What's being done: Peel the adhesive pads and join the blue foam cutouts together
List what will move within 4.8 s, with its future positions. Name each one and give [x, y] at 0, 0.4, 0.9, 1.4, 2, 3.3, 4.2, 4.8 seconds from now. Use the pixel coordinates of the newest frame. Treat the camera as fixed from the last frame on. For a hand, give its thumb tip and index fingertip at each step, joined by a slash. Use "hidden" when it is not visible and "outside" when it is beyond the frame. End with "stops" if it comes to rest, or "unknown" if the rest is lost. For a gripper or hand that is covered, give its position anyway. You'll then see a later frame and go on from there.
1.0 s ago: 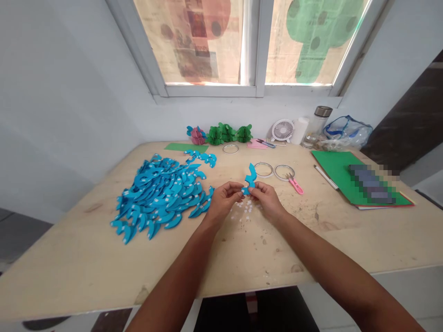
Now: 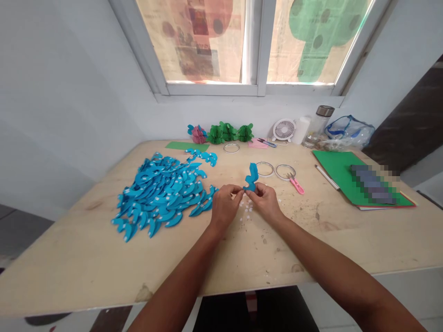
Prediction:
blue foam cutout with white pads: hidden hidden hidden hidden hidden hidden [217, 196] [243, 187]
left hand: [242, 192]/[244, 193] [241, 192]/[245, 194] [242, 193]/[244, 194] [240, 195]/[242, 200] [240, 195]/[242, 199] [202, 179]/[201, 174] [215, 202]/[216, 206] [237, 194]/[241, 193]
right hand: [247, 192]/[253, 197] [246, 192]/[252, 199] [247, 192]/[253, 199] [245, 195]/[252, 201] [245, 192]/[250, 196] [247, 192]/[253, 197] [248, 193]/[253, 198] [249, 194]/[245, 191]

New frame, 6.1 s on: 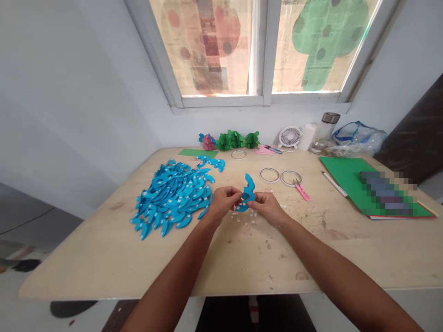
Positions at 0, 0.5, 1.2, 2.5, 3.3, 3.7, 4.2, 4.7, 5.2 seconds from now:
blue foam cutout chain: [249, 188] [252, 188] [245, 194] stops
blue foam cutout with white pads: [244, 202] [235, 188] [245, 194] stops
left hand: [244, 195]/[243, 199] [231, 188]/[231, 188] [241, 194]/[239, 199] [240, 195]/[238, 198] [239, 195]/[237, 198] [240, 195]/[237, 192] [241, 195]/[241, 189] stops

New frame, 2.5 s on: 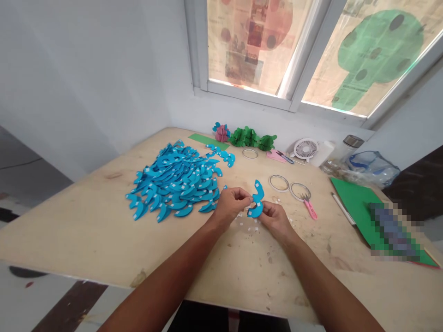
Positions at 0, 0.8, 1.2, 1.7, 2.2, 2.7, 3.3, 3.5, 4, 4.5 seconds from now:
blue foam cutout chain: [258, 200] [258, 199] [258, 199] [259, 198] [259, 198] [259, 198] [264, 205] stops
blue foam cutout with white pads: [257, 200] [257, 199] [257, 199] [258, 198] [258, 198] [258, 198] [263, 205] [264, 207] stops
left hand: [254, 200]/[252, 202] [253, 199]/[251, 202] [255, 200]/[251, 196] [256, 200]/[256, 194] [256, 199]/[256, 194] [256, 198]/[256, 194] [260, 205]/[262, 203] [261, 206]/[264, 205] stops
right hand: [251, 214]/[255, 216] [252, 214]/[256, 218] [253, 214]/[256, 217] [253, 213]/[256, 216] [253, 214]/[256, 216] [253, 214]/[254, 213] [268, 200]/[265, 195] stops

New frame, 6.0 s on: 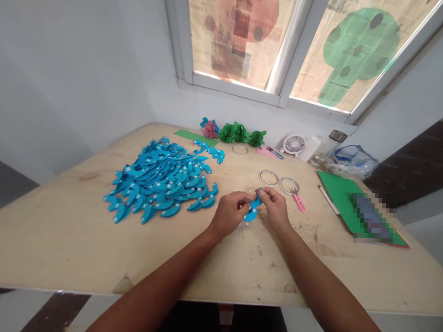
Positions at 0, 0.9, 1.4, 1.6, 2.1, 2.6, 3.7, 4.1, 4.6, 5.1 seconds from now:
blue foam cutout chain: [254, 207] [251, 201] [254, 202] [254, 203] [252, 203] [251, 199] [256, 196] [256, 195] stops
blue foam cutout with white pads: [253, 207] [250, 200] [253, 202] [254, 203] [251, 203] [250, 199] [256, 196] [256, 195] stops
left hand: [248, 205]/[256, 203] [249, 201]/[251, 195] [253, 204]/[252, 194] [252, 203]/[252, 197] [251, 201]/[250, 199] [248, 197]/[247, 193] [251, 204]/[252, 204] [250, 206]/[252, 204] [244, 204]/[249, 205] [246, 200]/[247, 199]
right hand: [259, 192]/[257, 193] [254, 196]/[250, 196] [256, 196]/[252, 197] [255, 196]/[253, 199] [254, 198]/[251, 200] [252, 199]/[253, 207] [257, 195]/[255, 200] [256, 195]/[254, 200] [257, 194]/[256, 200] [260, 193]/[257, 198]

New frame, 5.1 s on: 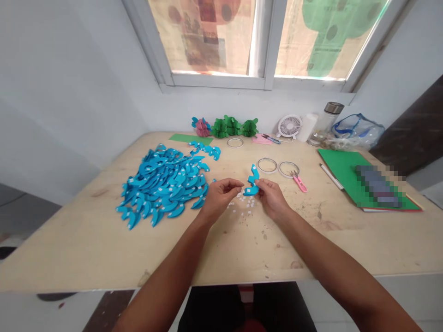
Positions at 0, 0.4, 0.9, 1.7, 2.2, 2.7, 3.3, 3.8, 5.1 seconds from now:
blue foam cutout chain: [253, 181] [253, 180] [254, 179] [244, 173] [242, 173] [241, 173] [239, 174] [239, 175] [244, 173]
blue foam cutout with white pads: [253, 181] [253, 180] [254, 179] [244, 173] [242, 173] [241, 173] [239, 174] [239, 175] [244, 173]
right hand: [255, 180]/[254, 185] [255, 180]/[256, 185] [255, 179]/[255, 182] [257, 177]/[255, 176] [253, 186]/[247, 177] [250, 186]/[244, 182] [250, 186]/[244, 183] [249, 188]/[242, 184] [251, 183]/[248, 184]

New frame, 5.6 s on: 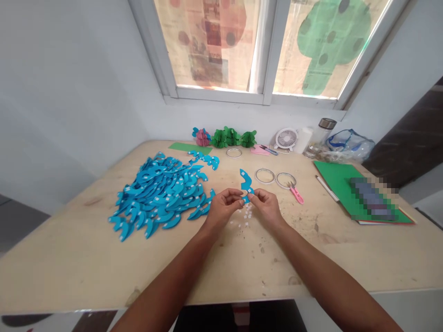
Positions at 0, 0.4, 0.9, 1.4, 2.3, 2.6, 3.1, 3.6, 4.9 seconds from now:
blue foam cutout chain: [246, 185] [245, 186] [249, 188] [250, 190] [239, 200] [237, 201] [234, 204] [240, 197] [236, 201]
blue foam cutout with white pads: [246, 185] [245, 186] [249, 188] [250, 190] [239, 200] [237, 201] [234, 204] [240, 197] [236, 201]
left hand: [246, 201]/[243, 195] [248, 201]/[244, 202] [249, 204]/[244, 207] [249, 204]/[244, 207] [237, 193]/[239, 190] [235, 189]/[235, 193] [232, 189]/[231, 193] [237, 190]/[238, 186] [238, 193]/[236, 194]
right hand: [249, 195]/[251, 203] [248, 196]/[250, 203] [249, 194]/[247, 196] [250, 195]/[249, 199] [241, 203]/[241, 207] [239, 206]/[238, 210] [237, 208]/[237, 212] [242, 201]/[241, 205] [248, 197]/[245, 194]

